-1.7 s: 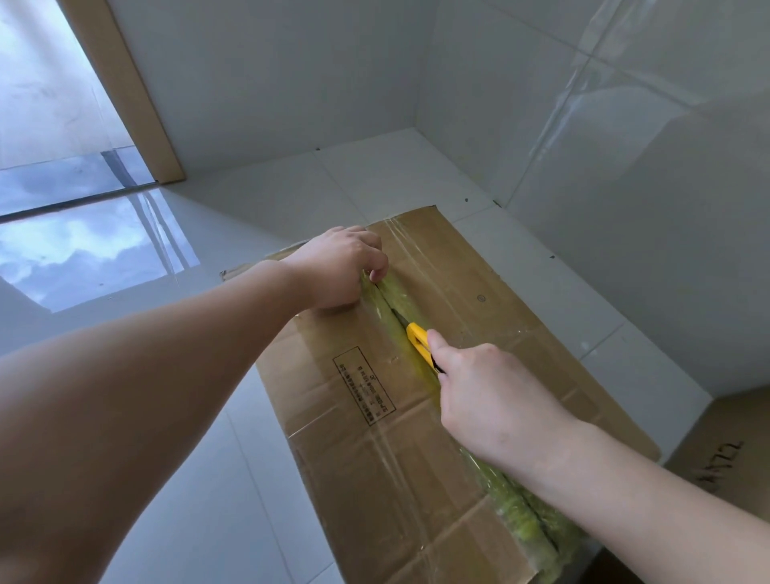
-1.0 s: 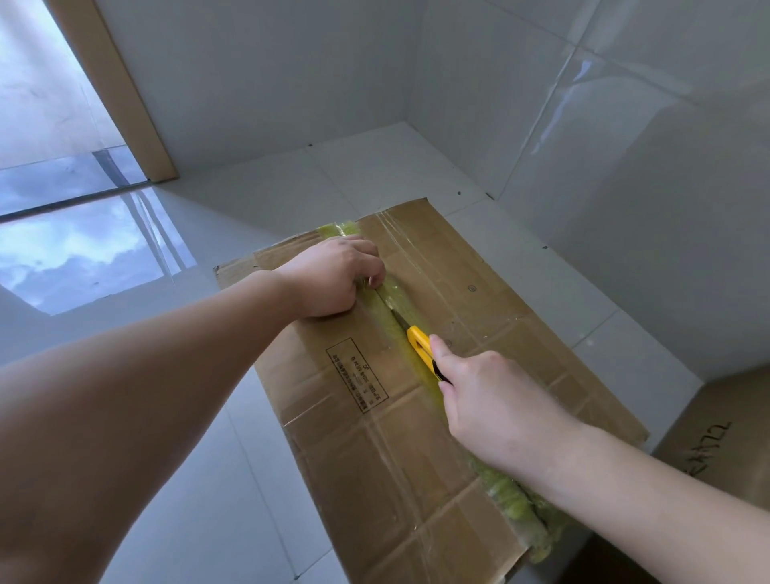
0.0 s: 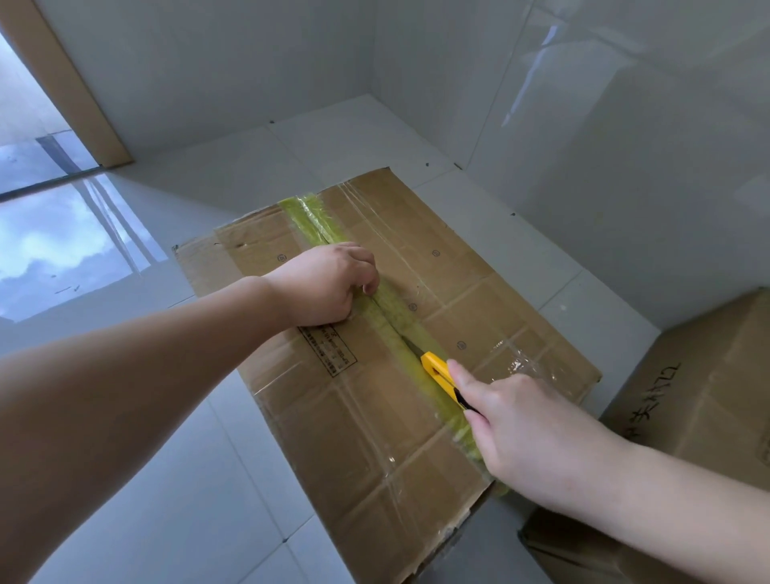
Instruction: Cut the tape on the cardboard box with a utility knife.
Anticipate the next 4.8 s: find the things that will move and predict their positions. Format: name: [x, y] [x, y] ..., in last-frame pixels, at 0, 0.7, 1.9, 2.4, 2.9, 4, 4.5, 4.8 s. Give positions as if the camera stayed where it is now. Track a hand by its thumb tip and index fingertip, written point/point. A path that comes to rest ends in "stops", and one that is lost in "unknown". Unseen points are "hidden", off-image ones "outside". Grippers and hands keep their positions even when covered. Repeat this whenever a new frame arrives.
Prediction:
yellow utility knife: [448, 380] [517, 460] [620, 567] [710, 577] outside outside outside [757, 406]
left hand: [334, 287]/[364, 294] [376, 330]/[402, 338] [459, 404]/[462, 415] [477, 407]/[466, 415] [592, 450]/[592, 434] [628, 414]/[612, 402] [597, 392]/[588, 380] [578, 356]/[572, 352]
right hand: [458, 394]/[439, 331] [504, 451]/[477, 380] [580, 556]/[543, 465] unknown

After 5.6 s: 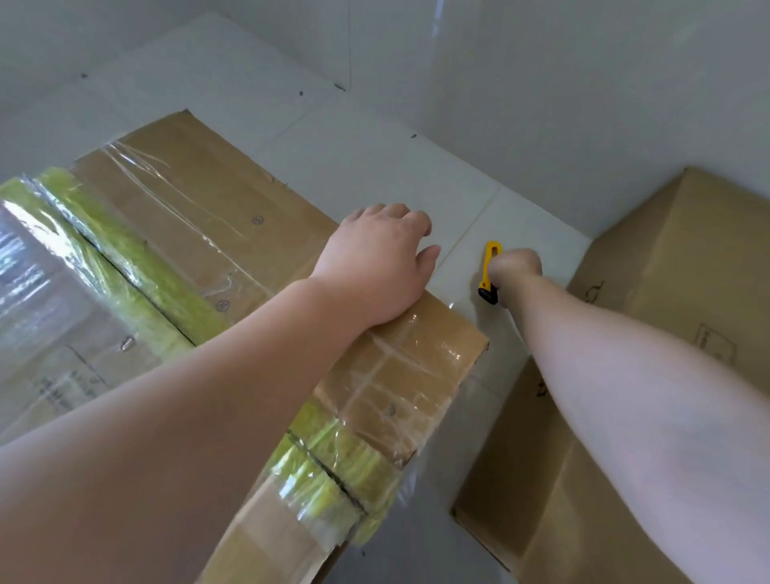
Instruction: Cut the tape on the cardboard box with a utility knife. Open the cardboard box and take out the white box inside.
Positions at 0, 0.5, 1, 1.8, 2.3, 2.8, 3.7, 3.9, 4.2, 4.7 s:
yellow utility knife: [492, 288] [498, 271] stops
worn cardboard box with yellow tape: [205, 337] [205, 337] [227, 364] [257, 330] [244, 360] [154, 402] [116, 539] [201, 469] [184, 490] [211, 401]
left hand: [439, 235]/[429, 217] [430, 242]/[424, 226] [203, 341]/[207, 337] [151, 276]/[135, 302] [170, 274]/[109, 319] outside [238, 317]/[215, 338] [282, 321]/[250, 346] [239, 366]/[230, 355] outside

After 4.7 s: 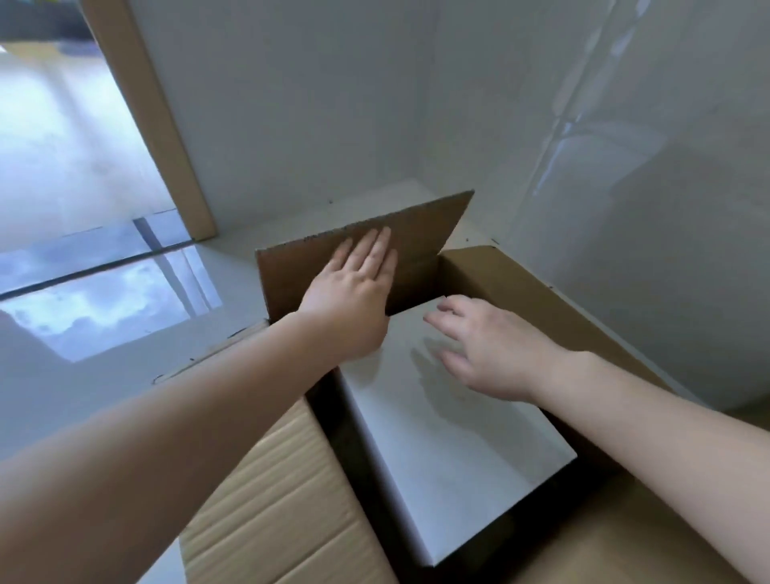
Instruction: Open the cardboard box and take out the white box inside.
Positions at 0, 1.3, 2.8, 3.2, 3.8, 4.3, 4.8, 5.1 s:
worn cardboard box with yellow tape: [433, 440] [439, 382] stops
white box: [445, 415] [438, 412] hidden outside [364, 12] [342, 181] [334, 194] [330, 192]
left hand: [387, 304]/[393, 238] [420, 410]/[366, 416] unknown
right hand: [432, 343]/[421, 312] [468, 372]/[489, 378] unknown

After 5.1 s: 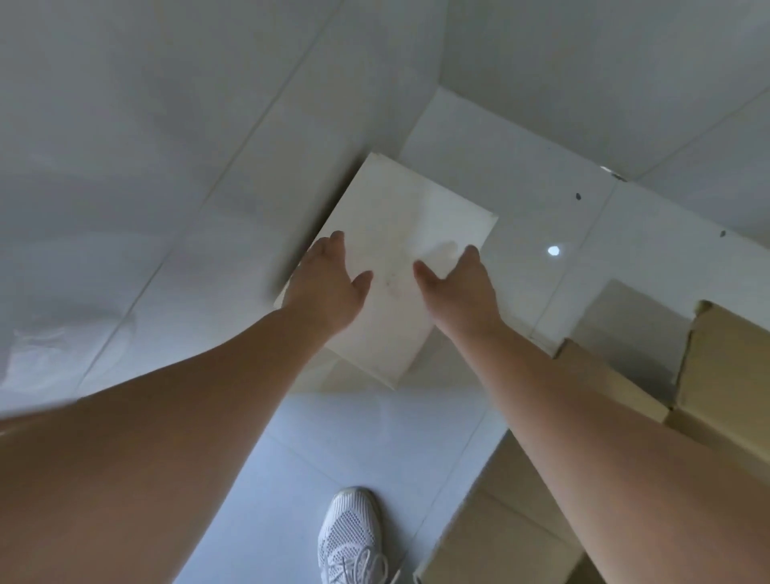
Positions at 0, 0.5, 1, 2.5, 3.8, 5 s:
worn cardboard box with yellow tape: [638, 494] [638, 494] [638, 494] outside outside outside
left hand: [366, 266]/[332, 226] [713, 401]/[660, 314] outside outside outside outside
right hand: [418, 260]/[470, 248] outside outside outside outside outside

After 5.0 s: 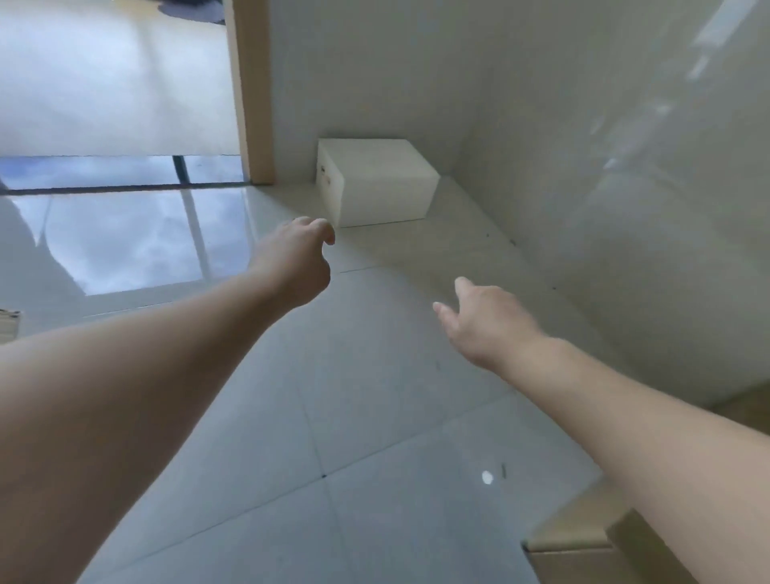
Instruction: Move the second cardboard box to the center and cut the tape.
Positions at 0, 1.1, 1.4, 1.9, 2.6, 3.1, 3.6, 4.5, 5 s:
smooth cardboard box with yellow tape: [638, 536] outside outside outside outside outside [635, 486] [545, 474] [477, 456]
left hand: [312, 253]/[331, 234] outside outside outside outside [707, 461]/[700, 432] [647, 430]/[613, 376] [593, 403]/[547, 354] [640, 387]/[605, 344]
right hand: [437, 297]/[458, 295] outside outside outside outside outside outside [693, 480]/[730, 455] [666, 434]/[657, 428]

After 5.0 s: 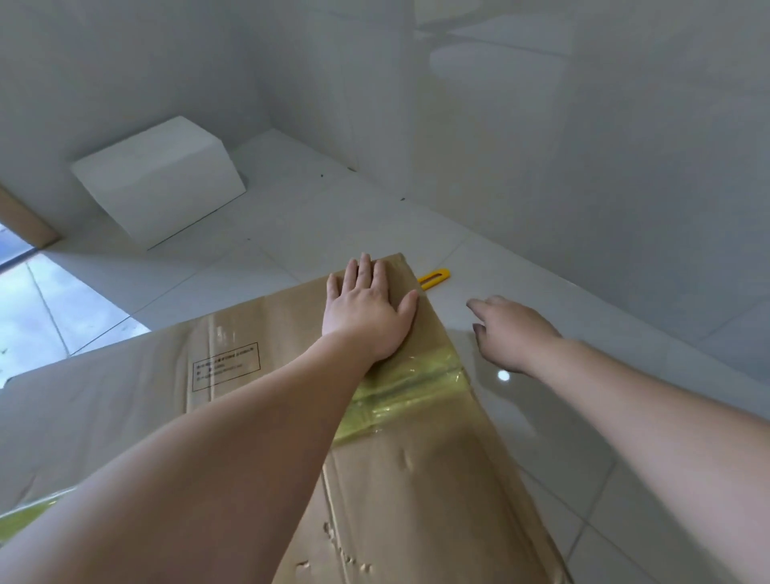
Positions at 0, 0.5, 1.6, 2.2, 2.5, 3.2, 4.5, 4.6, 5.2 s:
yellow utility knife: [427, 282] [427, 282] [469, 253] [418, 312] [427, 328] [496, 316] [508, 366] [511, 370] [522, 385]
smooth cardboard box with yellow tape: [265, 452] [249, 446] stops
left hand: [412, 288]/[377, 255] [413, 277]/[379, 245] [463, 307]/[433, 298] [378, 314]/[373, 300] [383, 317]/[388, 308] [423, 334]/[437, 324] [411, 337]/[406, 291] [413, 339]/[409, 295] [426, 352]/[427, 309]
right hand: [477, 318]/[476, 313] [426, 296]/[407, 277] [438, 243]/[456, 229] [444, 310]/[422, 320] [416, 335]/[437, 331] [514, 312]/[503, 320] [511, 360]/[498, 355] [515, 367]/[501, 359] [528, 382]/[514, 374]

